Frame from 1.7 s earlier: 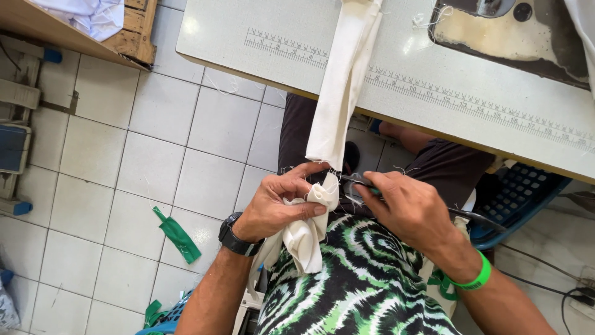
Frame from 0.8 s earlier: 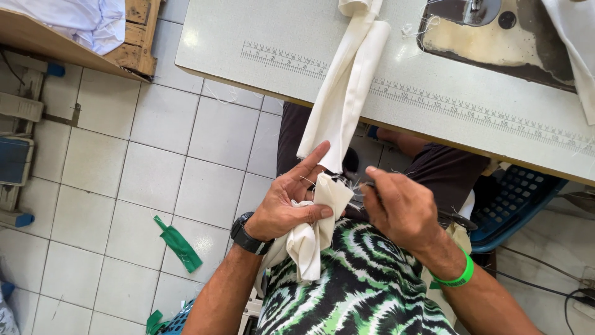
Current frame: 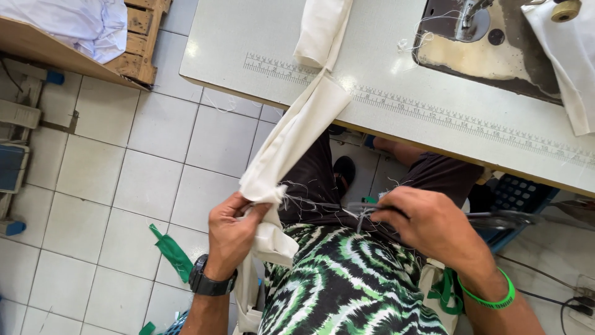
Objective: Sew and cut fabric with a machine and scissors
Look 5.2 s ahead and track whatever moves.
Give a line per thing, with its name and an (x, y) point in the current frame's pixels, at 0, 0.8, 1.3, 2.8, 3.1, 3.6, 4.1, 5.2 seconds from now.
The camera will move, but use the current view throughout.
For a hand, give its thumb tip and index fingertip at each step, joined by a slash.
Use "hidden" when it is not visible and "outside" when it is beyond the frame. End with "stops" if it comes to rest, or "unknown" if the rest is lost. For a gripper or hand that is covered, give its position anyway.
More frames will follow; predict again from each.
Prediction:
metal scissors: (432, 216) (387, 168) (395, 166) (447, 155) (468, 162) (463, 148) (456, 157) (422, 178)
bunch of white fabric pieces: (268, 237) (255, 288) (270, 237) (292, 186) (338, 173) (342, 159) (344, 153) (267, 270)
white fabric strip: (293, 135) (298, 208) (299, 186) hidden hidden hidden hidden hidden
white fabric strip: (323, 33) (321, 75) (333, 74) (349, 170) hidden hidden hidden hidden
white fabric strip: hidden (370, 0) (370, 0) (379, 52) (385, 54) (396, 65) (389, 62) (297, 206)
white fabric strip: hidden hidden hidden outside outside outside outside (343, 63)
left hand: (272, 201)/(268, 192) (272, 285)/(277, 285) (288, 200)/(287, 196) (352, 179)/(344, 145) (368, 166)/(358, 101) (379, 150)/(391, 121) (385, 143)/(389, 123) (279, 253)/(269, 264)
right hand: (377, 211)/(379, 203) (329, 165)/(336, 147) (340, 149)/(353, 138) (376, 152)/(394, 134) (385, 152)/(406, 136) (399, 134)/(412, 116) (403, 131)/(428, 120) (392, 171)/(382, 153)

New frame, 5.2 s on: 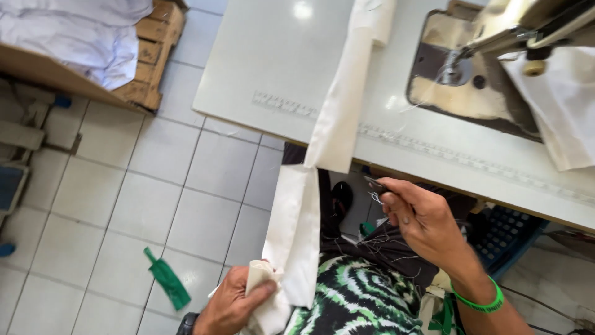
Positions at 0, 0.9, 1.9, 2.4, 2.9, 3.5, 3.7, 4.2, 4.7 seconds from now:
metal scissors: (414, 207) (375, 188) (420, 196) (436, 221) (420, 232) (402, 218) (406, 216) (409, 220) (387, 205)
bunch of white fabric pieces: (262, 298) (256, 275) (281, 256) (281, 237) (279, 241) (283, 240) (282, 246) (268, 254) (266, 256)
white fabric strip: (339, 102) (333, 105) (329, 226) (335, 212) (327, 200) (327, 209) (318, 209) (293, 210) (276, 213)
white fabric strip: (377, 19) (373, 32) (370, 105) (367, 114) (357, 112) (361, 114) (363, 112) (356, 118) (348, 116)
white fabric strip with green thread: hidden hidden (388, 6) (381, 26) hidden hidden hidden hidden hidden
left hand: (274, 279)/(264, 291) (284, 261)/(277, 233) (299, 252)/(290, 249) (320, 229)/(319, 221) (316, 234)/(306, 235) (326, 244)/(320, 243) (323, 242)/(312, 243) (303, 248)/(288, 249) (306, 253)/(291, 256)
right hand: (386, 199)/(376, 181) (326, 183)/(345, 172) (373, 185)/(407, 174) (373, 201)/(390, 180) (361, 218)/(375, 187) (346, 194)/(352, 169) (363, 200)/(368, 169) (354, 202)/(365, 191) (333, 186)/(327, 165)

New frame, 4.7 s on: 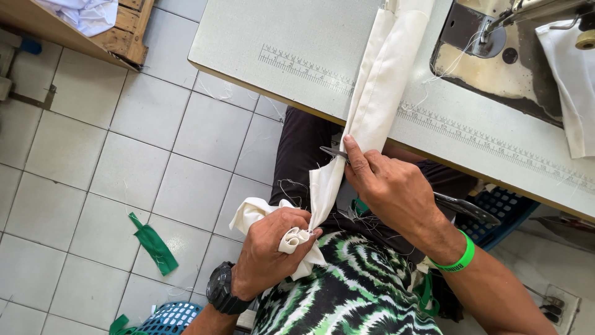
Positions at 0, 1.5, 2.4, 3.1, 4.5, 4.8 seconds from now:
metal scissors: (409, 186) (432, 180) (431, 212) (360, 215) (424, 221) (407, 216)
bunch of white fabric pieces: (277, 233) (308, 194) (259, 264) (296, 175) (312, 207) (316, 211)
white fabric strip: (324, 189) (348, 208) hidden hidden hidden hidden
white fabric strip: (379, 84) (394, 93) (317, 195) (321, 161) (348, 202) (346, 194)
white fabric strip with green thread: hidden outside (383, 84) (339, 47) (369, 110) (365, 100)
left hand: (320, 232)/(304, 234) (337, 189)/(334, 170) (291, 265)/(297, 241) (315, 154)/(301, 121) (338, 192)/(338, 170) (335, 189)/(338, 175)
right hand: (349, 163)/(347, 138) (383, 158)/(384, 142) (378, 181)/(382, 169) (341, 208)/(346, 201) (387, 198)/(382, 180) (373, 206)/(365, 188)

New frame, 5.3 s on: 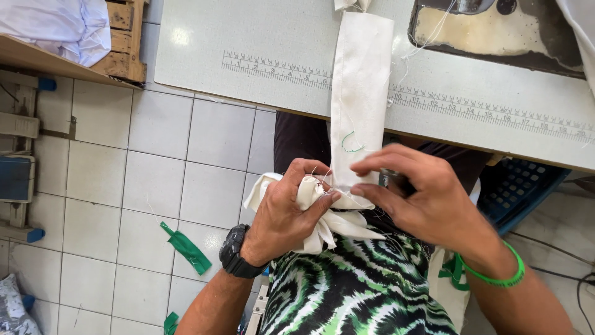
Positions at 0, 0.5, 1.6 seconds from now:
metal scissors: (423, 195) (413, 187) (445, 226)
left hand: (337, 194)/(326, 171) (328, 193)/(327, 176) (332, 203)/(342, 176)
right hand: (354, 189)/(353, 170) (367, 182)/(374, 168) (388, 229)/(391, 205)

